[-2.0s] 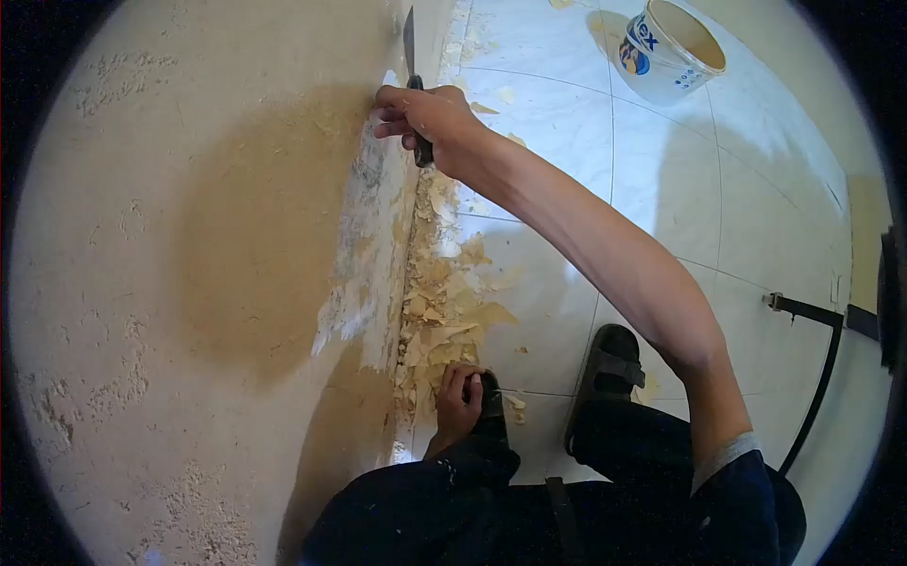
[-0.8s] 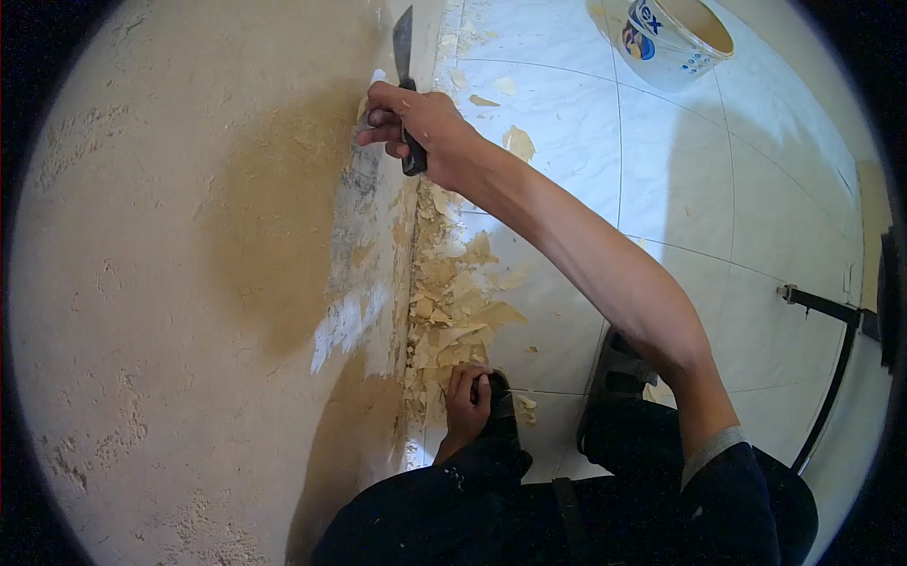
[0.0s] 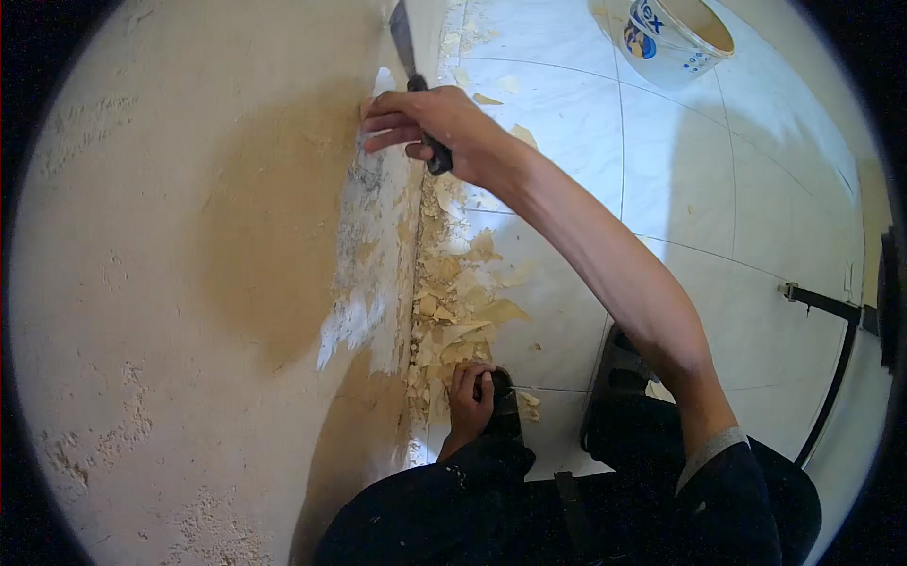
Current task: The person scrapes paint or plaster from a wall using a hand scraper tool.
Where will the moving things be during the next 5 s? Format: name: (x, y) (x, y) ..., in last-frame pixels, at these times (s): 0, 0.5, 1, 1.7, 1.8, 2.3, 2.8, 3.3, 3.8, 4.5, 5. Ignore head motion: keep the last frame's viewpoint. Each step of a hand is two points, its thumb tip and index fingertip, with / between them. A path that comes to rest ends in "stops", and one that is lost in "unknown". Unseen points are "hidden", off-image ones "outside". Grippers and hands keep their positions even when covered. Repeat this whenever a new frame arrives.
metal scraper with black handle: (417, 82) (423, 81) (467, 40) (433, 81) (441, 79) (435, 78) (434, 55) (396, 42) (419, 39) (427, 42) (509, 80)
right hand: (379, 101)/(374, 114) (375, 101)/(375, 119) (424, 10)/(422, 21) (389, 91)/(392, 110) (400, 89)/(399, 106) (392, 88)/(394, 102) (390, 64)/(389, 76) (373, 68)/(382, 71) (370, 69)/(376, 75) (373, 62)/(379, 69) (460, 81)/(452, 89)

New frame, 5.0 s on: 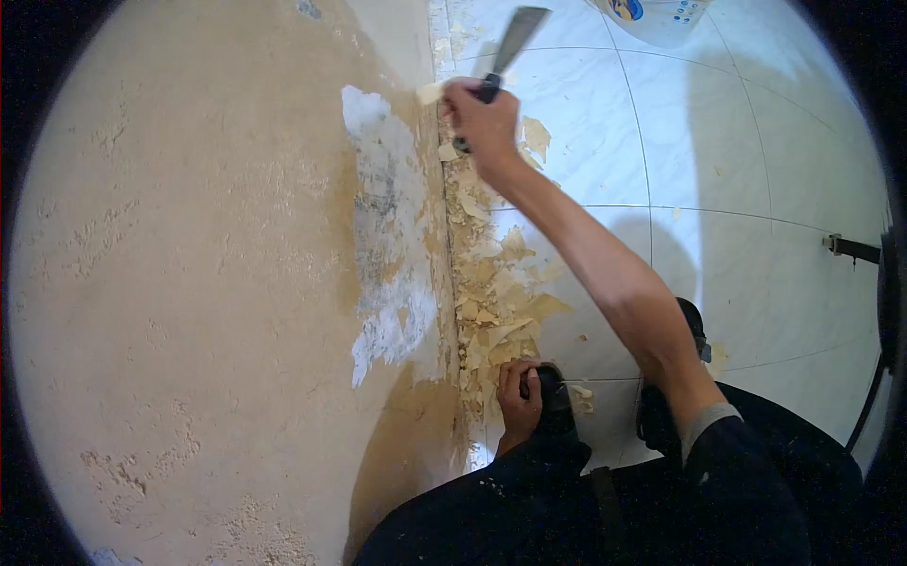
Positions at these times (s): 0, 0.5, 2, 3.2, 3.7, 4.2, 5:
metal scraper with black handle: (495, 76) (404, 68) (399, 73) (534, 227) (537, 229) (542, 229) (546, 227)
left hand: (533, 372)/(535, 366) (537, 368)/(539, 363) (534, 368)/(535, 363) (295, 372)/(293, 332) (388, 53)/(389, 18) (360, 83)/(372, 74) (355, 87)/(370, 72)
right hand: (448, 89)/(442, 99) (369, 93)/(380, 86) (375, 83)/(378, 74) (546, 237)/(540, 219) (545, 227)/(544, 218) (549, 223)/(549, 212) (550, 220)/(550, 211)

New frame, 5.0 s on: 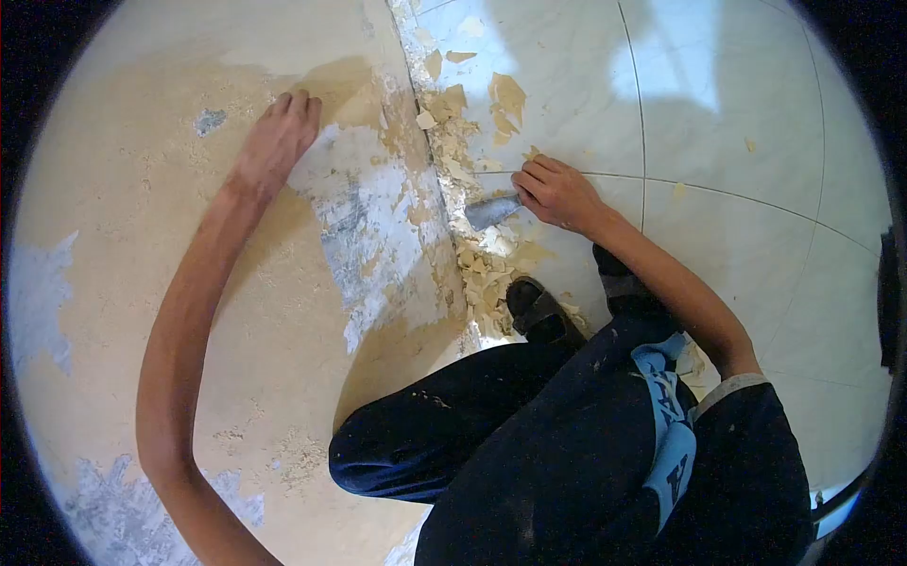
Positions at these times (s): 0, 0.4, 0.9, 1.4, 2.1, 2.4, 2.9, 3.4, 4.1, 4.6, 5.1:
left hand: (295, 130)/(304, 106) (312, 128)/(321, 108) (300, 120)/(315, 93) (285, 112)/(279, 99) (264, 223)/(253, 182) (278, 141)/(271, 115) (260, 175)/(270, 155) (261, 174)/(276, 154) (266, 192)/(266, 174) (268, 213)/(267, 175) (281, 203)/(272, 185)

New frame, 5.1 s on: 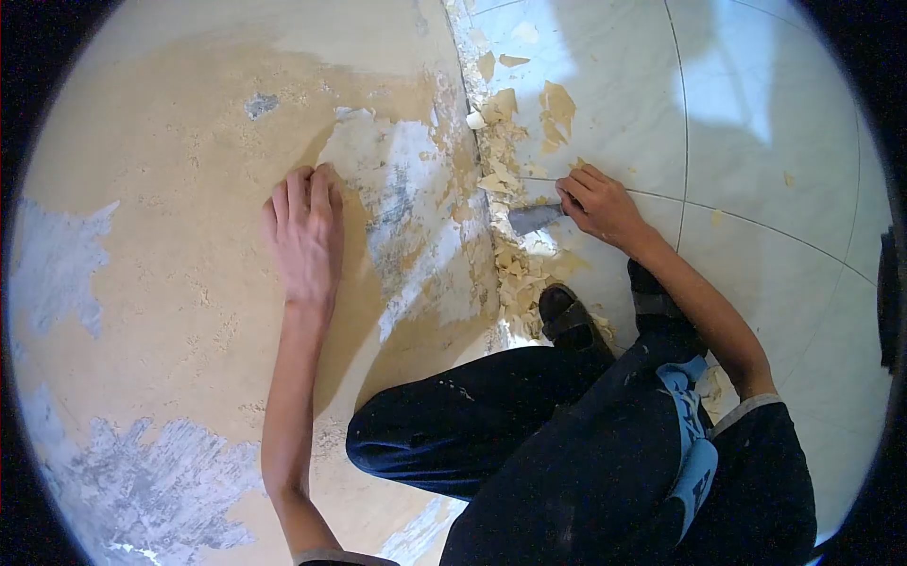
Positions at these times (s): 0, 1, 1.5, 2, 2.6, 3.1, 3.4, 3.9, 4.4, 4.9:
metal scraper with black handle: (558, 209) (558, 207) (560, 208) (559, 209) (558, 211) (574, 205) (450, 261) (403, 238) (423, 281) (405, 275)
left hand: (330, 191)/(322, 173) (315, 185)/(306, 165) (323, 198)/(320, 182) (344, 244)/(360, 220) (367, 233)/(352, 209) (341, 373)/(333, 348) (507, 310)/(508, 295) (525, 355)/(527, 346) (559, 333)/(558, 319) (559, 328)/(555, 315)
right hand: (565, 199)/(565, 190) (567, 197)/(565, 187) (567, 197)/(566, 188) (567, 196)/(566, 188) (565, 202)/(564, 191) (589, 232)/(583, 200) (475, 286)/(444, 250) (434, 270)/(401, 239) (453, 302)/(418, 281) (426, 297)/(395, 267)

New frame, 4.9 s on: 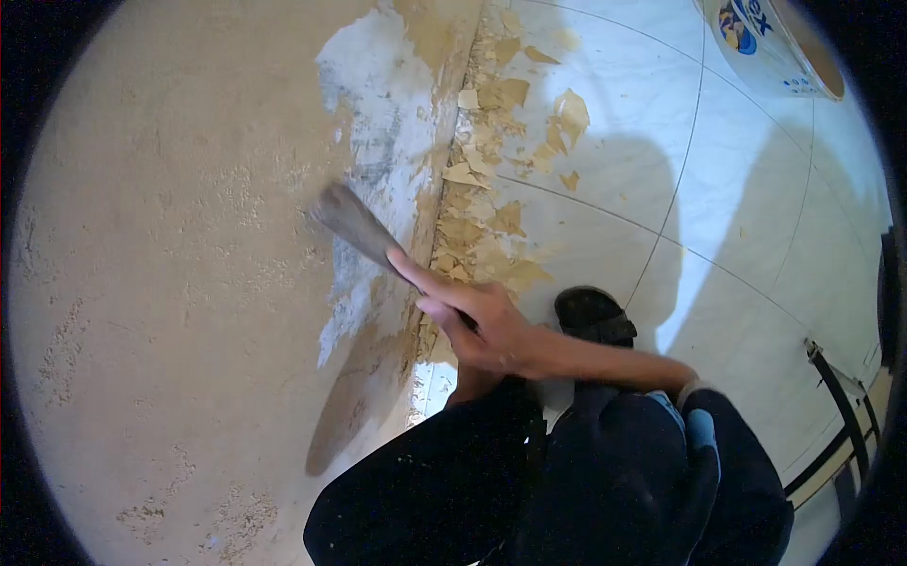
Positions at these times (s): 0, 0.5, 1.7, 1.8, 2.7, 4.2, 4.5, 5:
metal scraper with black handle: (398, 265) (399, 298) (391, 227) (411, 260) (413, 252) (407, 281) (413, 277) (405, 277)
right hand: (424, 302)/(388, 249) (432, 347)/(395, 291) (430, 271)/(387, 243) (436, 281)/(398, 249) (442, 299)/(398, 265) (433, 314)/(398, 271) (443, 310)/(409, 265) (439, 312)/(401, 263)

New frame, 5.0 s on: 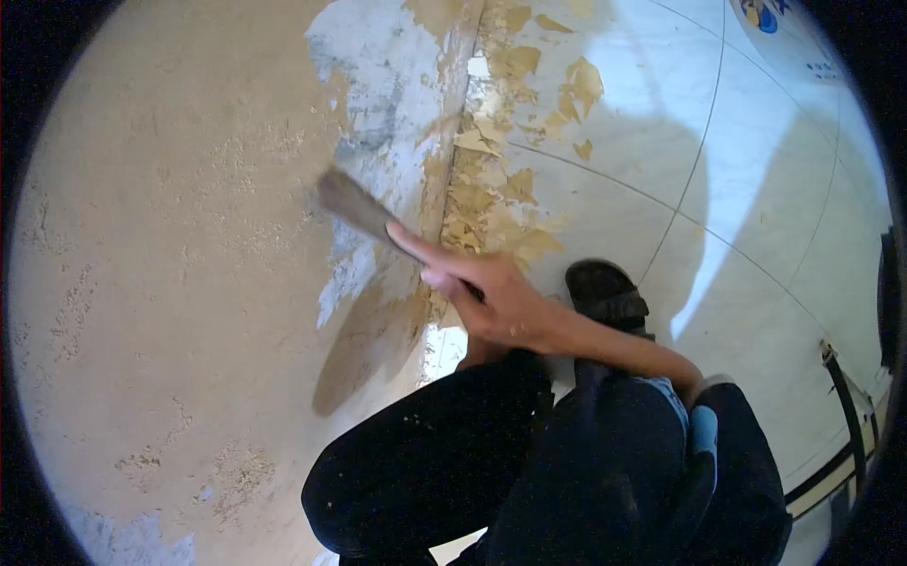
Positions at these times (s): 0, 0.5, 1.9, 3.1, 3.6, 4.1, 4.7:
metal scraper with black handle: (401, 239) (393, 200) (387, 181) (455, 86) (409, 54) outside (403, 75)
right hand: (436, 275)/(396, 225) (417, 242)/(392, 191) (421, 233)/(397, 171) (405, 103)/(421, 131) (341, 112)/(356, 106) (364, 29)/(369, 34) (346, 100)/(338, 70)

